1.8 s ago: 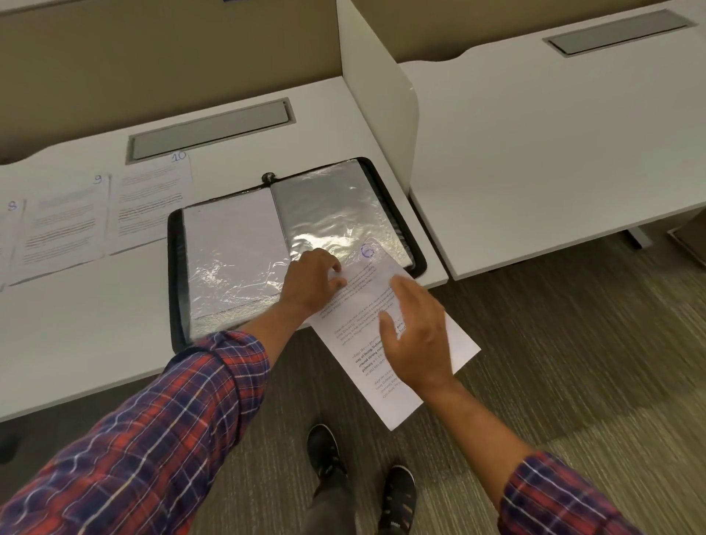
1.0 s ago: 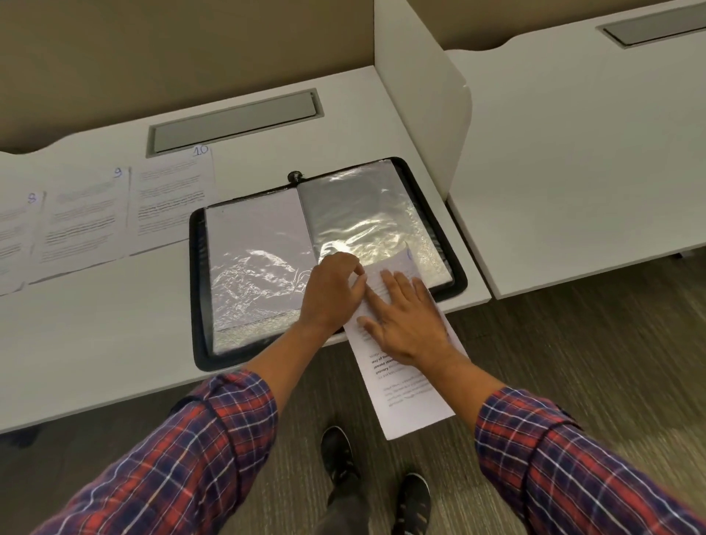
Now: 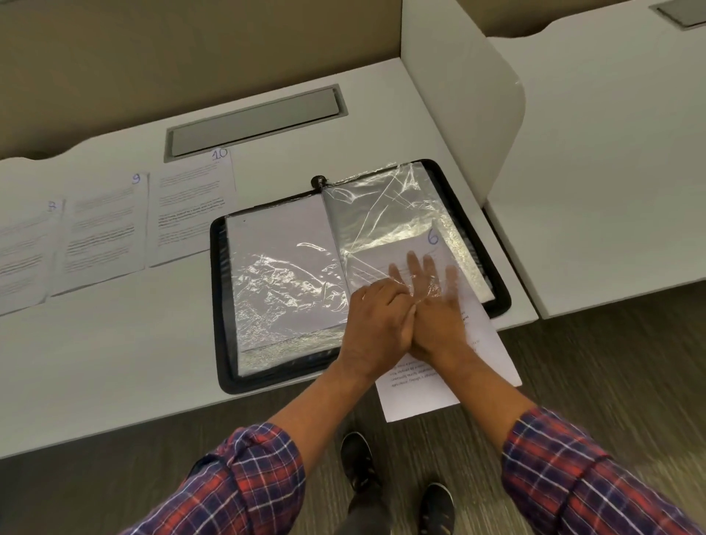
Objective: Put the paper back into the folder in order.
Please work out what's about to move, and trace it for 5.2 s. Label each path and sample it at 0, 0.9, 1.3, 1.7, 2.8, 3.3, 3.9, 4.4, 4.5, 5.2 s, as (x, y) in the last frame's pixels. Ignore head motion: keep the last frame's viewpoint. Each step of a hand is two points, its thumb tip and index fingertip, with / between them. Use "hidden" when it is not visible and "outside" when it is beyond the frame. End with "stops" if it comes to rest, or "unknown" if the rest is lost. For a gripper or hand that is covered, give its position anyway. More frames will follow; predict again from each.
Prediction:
printed sheet numbered 6: (430, 320) (424, 303) (410, 283) (407, 280) (393, 244) (389, 230) (386, 233) (339, 218) (315, 219) (298, 270)
clear plastic sleeve: (403, 240) (403, 238) (400, 238) (400, 241) (403, 242) (402, 242) (397, 241) (339, 231) (316, 232) (298, 279)
left hand: (409, 305)/(409, 302) (413, 300)/(414, 300) (411, 297)/(413, 294) (413, 302)/(411, 296) (399, 315)/(398, 309) (401, 313)/(402, 307) (405, 310)/(403, 302) (288, 220)/(315, 236) (255, 219)/(285, 236) (228, 299)/(221, 288)
right hand: (389, 313)/(397, 263) (398, 322)/(411, 277) (401, 315)/(406, 280) (483, 334)/(516, 321) (424, 306)/(425, 304) (438, 291)/(428, 290) (457, 267)/(455, 270) (332, 261)/(336, 261) (282, 287)/(283, 288) (245, 314)/(260, 288)

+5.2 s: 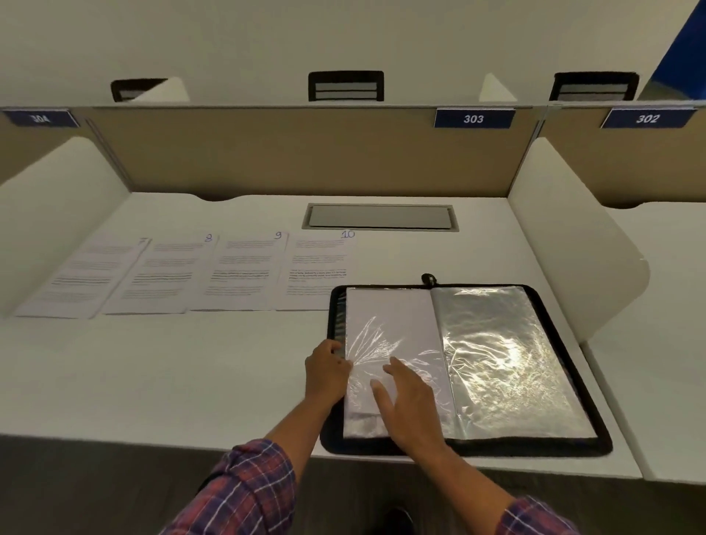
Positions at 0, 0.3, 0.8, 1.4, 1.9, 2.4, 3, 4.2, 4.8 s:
printed sheet numbered 6: (395, 351) (394, 348) (383, 338) stops
printed sheet numbered 7: (86, 277) (86, 277) (86, 277) (86, 277) (86, 277) (86, 277) (87, 275) (50, 247) (74, 247)
clear plastic sleeve: (395, 360) (395, 358) (381, 342) stops
left hand: (347, 361)/(342, 349) (343, 365)/(347, 349) (343, 380)/(340, 357) (199, 383)/(196, 350) (92, 355)/(89, 337) (45, 306)/(34, 293) (55, 281)/(43, 280) (6, 258)/(15, 248) (32, 266)/(28, 255)
right hand: (373, 382)/(383, 361) (384, 381)/(404, 345) (361, 380)/(381, 351) (239, 359)/(267, 328) (107, 350)/(139, 320) (56, 328)/(85, 308) (19, 309)/(77, 295) (49, 287)/(88, 279) (82, 298)/(98, 309)

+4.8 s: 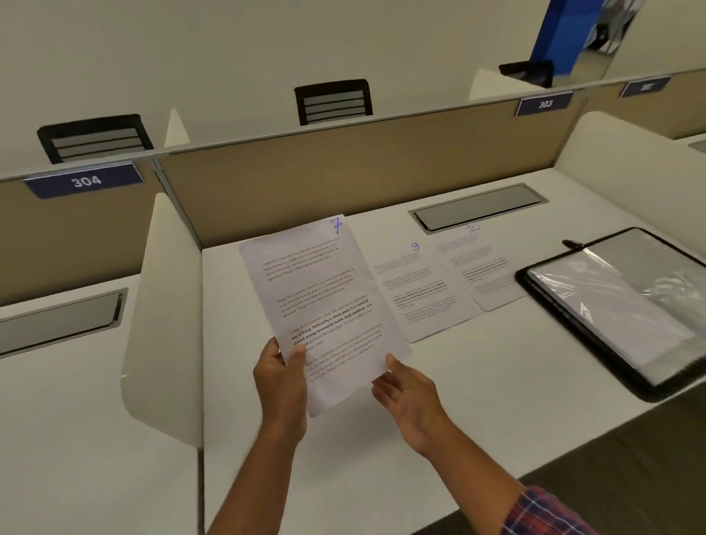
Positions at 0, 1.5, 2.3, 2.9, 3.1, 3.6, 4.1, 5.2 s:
printed sheet numbered 7: (322, 311) (664, 272) outside outside outside outside outside outside
clear plastic sleeve: (665, 276) (665, 276) (665, 276) (665, 276) (665, 276) (659, 278) (655, 278) (651, 278)
left hand: (302, 348)/(301, 334) (663, 273)/(666, 267) outside outside outside outside outside outside
right hand: (385, 360)/(382, 370) outside outside outside outside outside outside outside

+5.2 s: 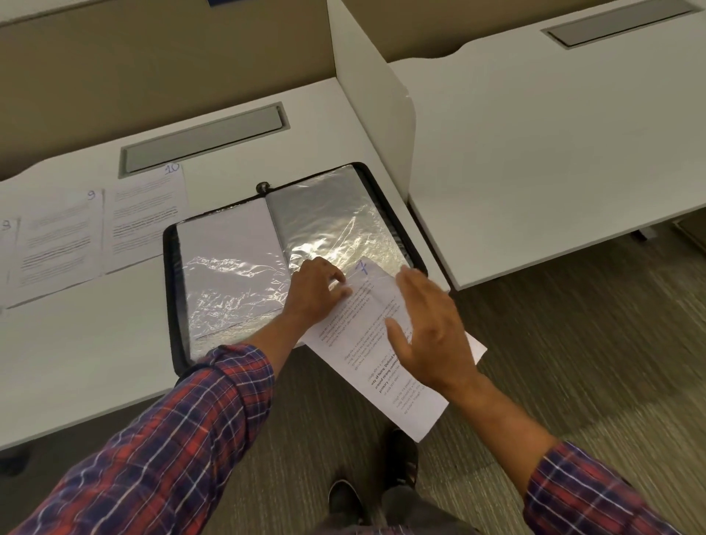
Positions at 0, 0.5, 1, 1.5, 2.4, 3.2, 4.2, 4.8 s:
printed sheet numbered 7: (388, 344) (397, 339) (378, 329) (363, 322) (358, 315) (359, 316) (345, 273) (340, 252)
left hand: (354, 290)/(345, 284) (344, 282)/(340, 279) (323, 287)/(319, 283) (324, 298)/(325, 296) (328, 302)/(321, 280) (336, 298)/(336, 284) (339, 293)/(336, 291) (336, 293)/(335, 290)
right hand: (387, 320)/(403, 273) (351, 321)/(347, 289) (342, 312)/(352, 272) (330, 295)/(334, 266) (333, 292)/(347, 257) (422, 339)/(422, 339) (366, 317)/(371, 305) (364, 303)/(365, 301)

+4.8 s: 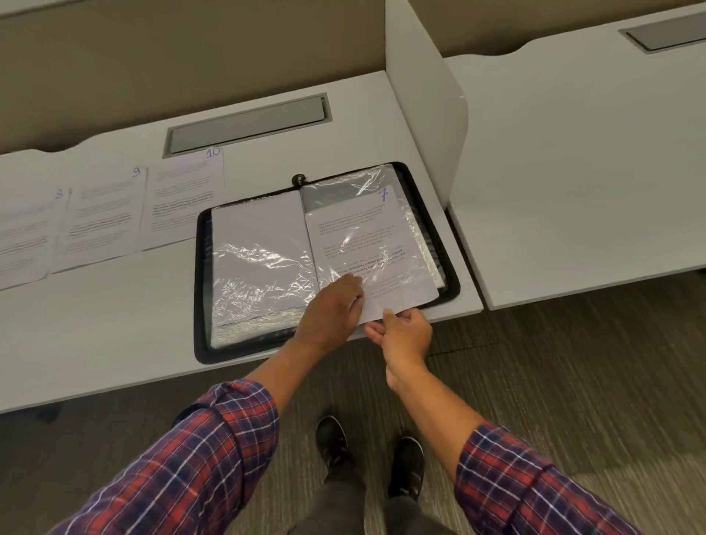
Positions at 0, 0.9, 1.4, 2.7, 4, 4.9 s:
printed sheet numbered 7: (371, 256) (361, 229) (357, 228) (266, 262) (247, 244) (247, 244)
clear plastic sleeve: (370, 235) (369, 234) (367, 234) (266, 270) (246, 250) (246, 250)
left hand: (361, 298)/(361, 296) (358, 299)/(358, 293) (366, 297)/(363, 298) (215, 294)/(207, 262) (41, 288)/(25, 276) outside
right hand: (390, 313)/(390, 310) (396, 288)/(387, 289) (406, 257)/(406, 263) (251, 287)/(275, 251) (69, 275)/(93, 243) (4, 289)/(39, 266)

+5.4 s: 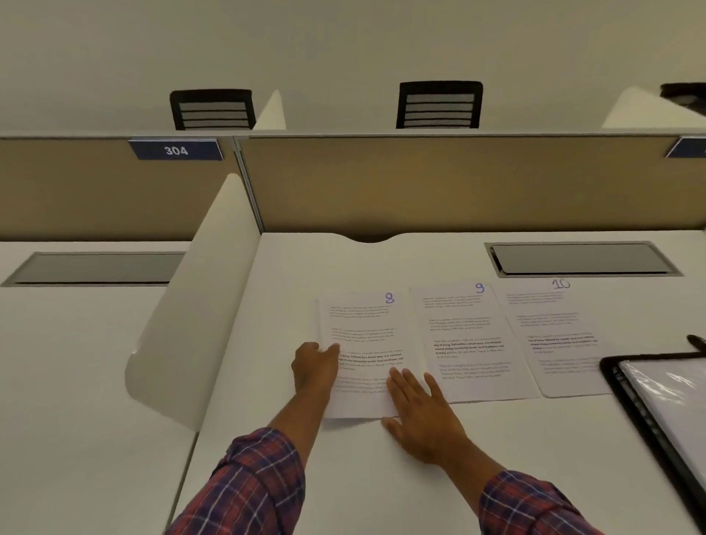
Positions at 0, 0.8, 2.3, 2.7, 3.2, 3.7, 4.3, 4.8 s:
printed sheet numbered 8: (366, 353) (386, 337) outside outside outside outside outside outside
left hand: (334, 348)/(320, 349) (356, 349)/(360, 336) outside outside outside outside outside outside
right hand: (386, 423)/(398, 395) (450, 391)/(473, 370) outside outside outside outside outside outside

